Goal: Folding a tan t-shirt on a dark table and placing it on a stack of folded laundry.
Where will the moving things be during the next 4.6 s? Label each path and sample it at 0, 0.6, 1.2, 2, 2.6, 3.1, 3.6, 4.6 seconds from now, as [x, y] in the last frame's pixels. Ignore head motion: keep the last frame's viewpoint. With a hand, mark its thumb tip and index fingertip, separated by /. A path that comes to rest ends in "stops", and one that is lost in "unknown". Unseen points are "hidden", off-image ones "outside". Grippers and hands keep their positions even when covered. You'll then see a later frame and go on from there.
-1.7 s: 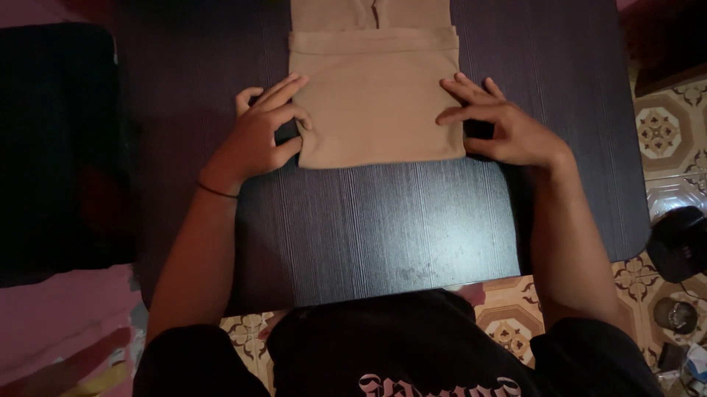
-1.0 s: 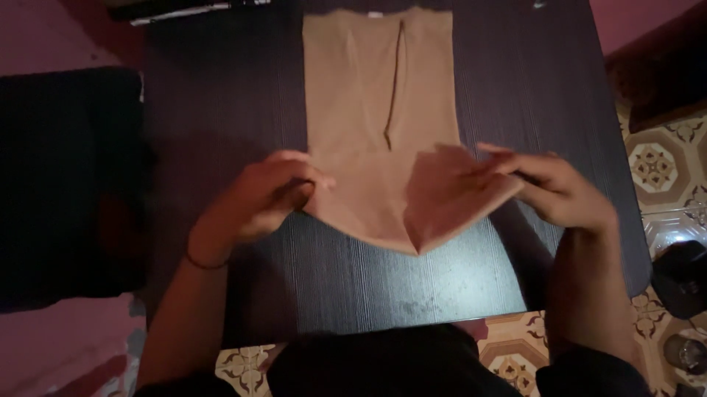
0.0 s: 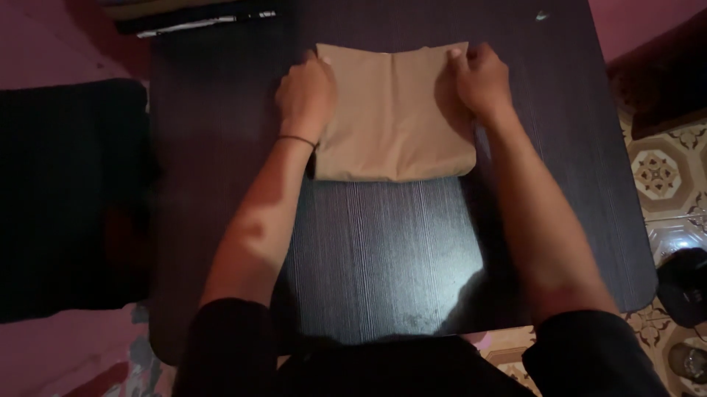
tan t-shirt: [393, 114] [392, 118] [384, 133] [381, 138] [380, 134] stops
left hand: [323, 62]/[315, 75] [323, 109]/[310, 104] [320, 171]/[317, 144] [310, 183]/[311, 156] [366, 101]/[355, 68] [371, 169]/[338, 122] [370, 202]/[332, 143] [376, 211]/[327, 152]
right hand: [457, 50]/[466, 59] [456, 93]/[480, 85] [444, 138]/[467, 112] [458, 141]/[468, 138] [398, 98]/[405, 60] [415, 146]/[438, 105] [415, 180]/[440, 131] [405, 178]/[429, 120]

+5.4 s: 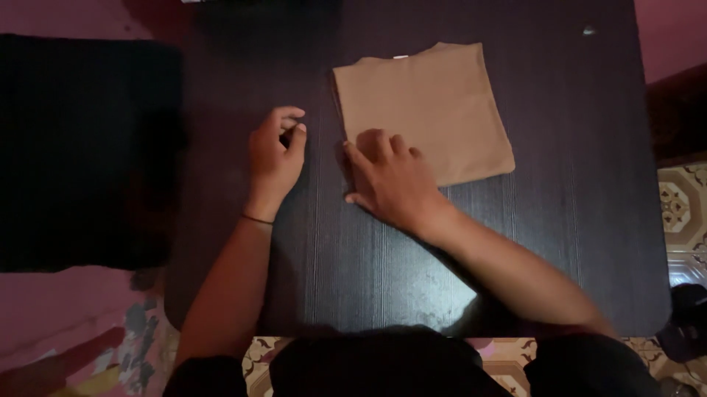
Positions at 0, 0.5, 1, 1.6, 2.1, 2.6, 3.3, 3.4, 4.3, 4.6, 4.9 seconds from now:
tan t-shirt: [421, 116] [428, 117] [389, 109] [383, 128] [380, 125] [380, 126] [373, 117] stops
left hand: [301, 128]/[303, 116] [298, 130]/[302, 124] [287, 130]/[285, 119] [307, 131]/[294, 126] [321, 148]/[310, 129] [328, 158]/[302, 136] [309, 156]/[297, 136] [306, 153]/[295, 134] [307, 150]/[291, 132] [304, 155]/[286, 136] [305, 157]/[289, 143]
right hand: [351, 200]/[350, 144] [382, 158]/[363, 135] [435, 121]/[382, 69] [474, 157]/[463, 105] [450, 127]/[463, 127] [453, 138]/[464, 137] [444, 138]/[457, 135] [446, 140]/[456, 136] [444, 137]/[461, 150] [447, 136]/[460, 158] [449, 143]/[463, 164]

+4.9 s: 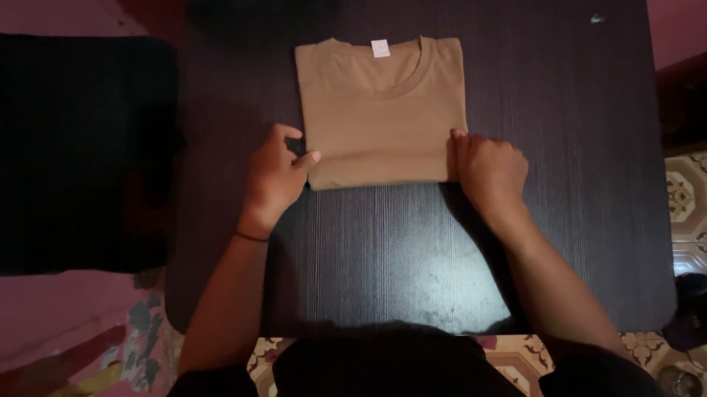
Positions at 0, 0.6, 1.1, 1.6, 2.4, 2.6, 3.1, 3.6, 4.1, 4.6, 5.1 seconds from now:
left hand: [312, 152]/[295, 138] [361, 167]/[343, 121] [371, 188]/[344, 122] [371, 190]/[344, 121] [370, 193]/[353, 132] [370, 194]/[354, 132] [372, 192]/[354, 130] [370, 192]/[355, 131] [369, 194]/[355, 134] [367, 193]/[353, 133] [352, 173]/[354, 134]
right hand: [457, 137]/[471, 158] [407, 157]/[431, 108] [425, 147]/[455, 107] [395, 176]/[436, 110] [401, 122]/[414, 72] [411, 82]/[438, 38] [407, 89]/[440, 44] [409, 167]/[431, 119] [401, 170]/[402, 124] [401, 86]/[433, 47] [402, 168]/[427, 120]

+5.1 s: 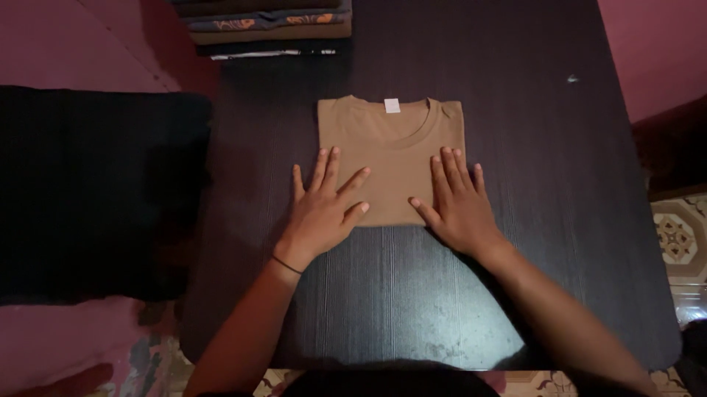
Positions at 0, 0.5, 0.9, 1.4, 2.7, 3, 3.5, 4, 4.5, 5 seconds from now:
tan t-shirt: [392, 163] [392, 163] [406, 167] [396, 170] [361, 168] [309, 82] outside outside outside outside
left hand: [365, 204]/[366, 168] [349, 180]/[319, 173] [356, 186]/[336, 188] [352, 186]/[317, 173] [306, 167]/[298, 159] [243, 105]/[242, 95] outside outside outside outside
right hand: [411, 200]/[434, 156] [445, 184]/[479, 180] [443, 185]/[470, 184] [442, 187]/[459, 175] [422, 167]/[419, 148] [391, 95]/[382, 62] outside outside outside outside

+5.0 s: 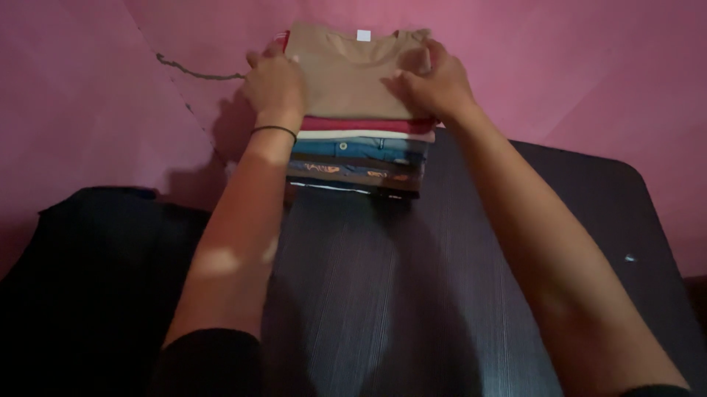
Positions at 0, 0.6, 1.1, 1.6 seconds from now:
tan t-shirt: [358, 75] [341, 99] stops
left hand: [289, 60]/[275, 54] [326, 117]/[310, 97] [324, 123]/[308, 107] [359, 232]/[353, 196]
right hand: [397, 77]/[419, 45] [365, 137]/[374, 104] [370, 152]/[381, 113] [415, 277]/[422, 232]

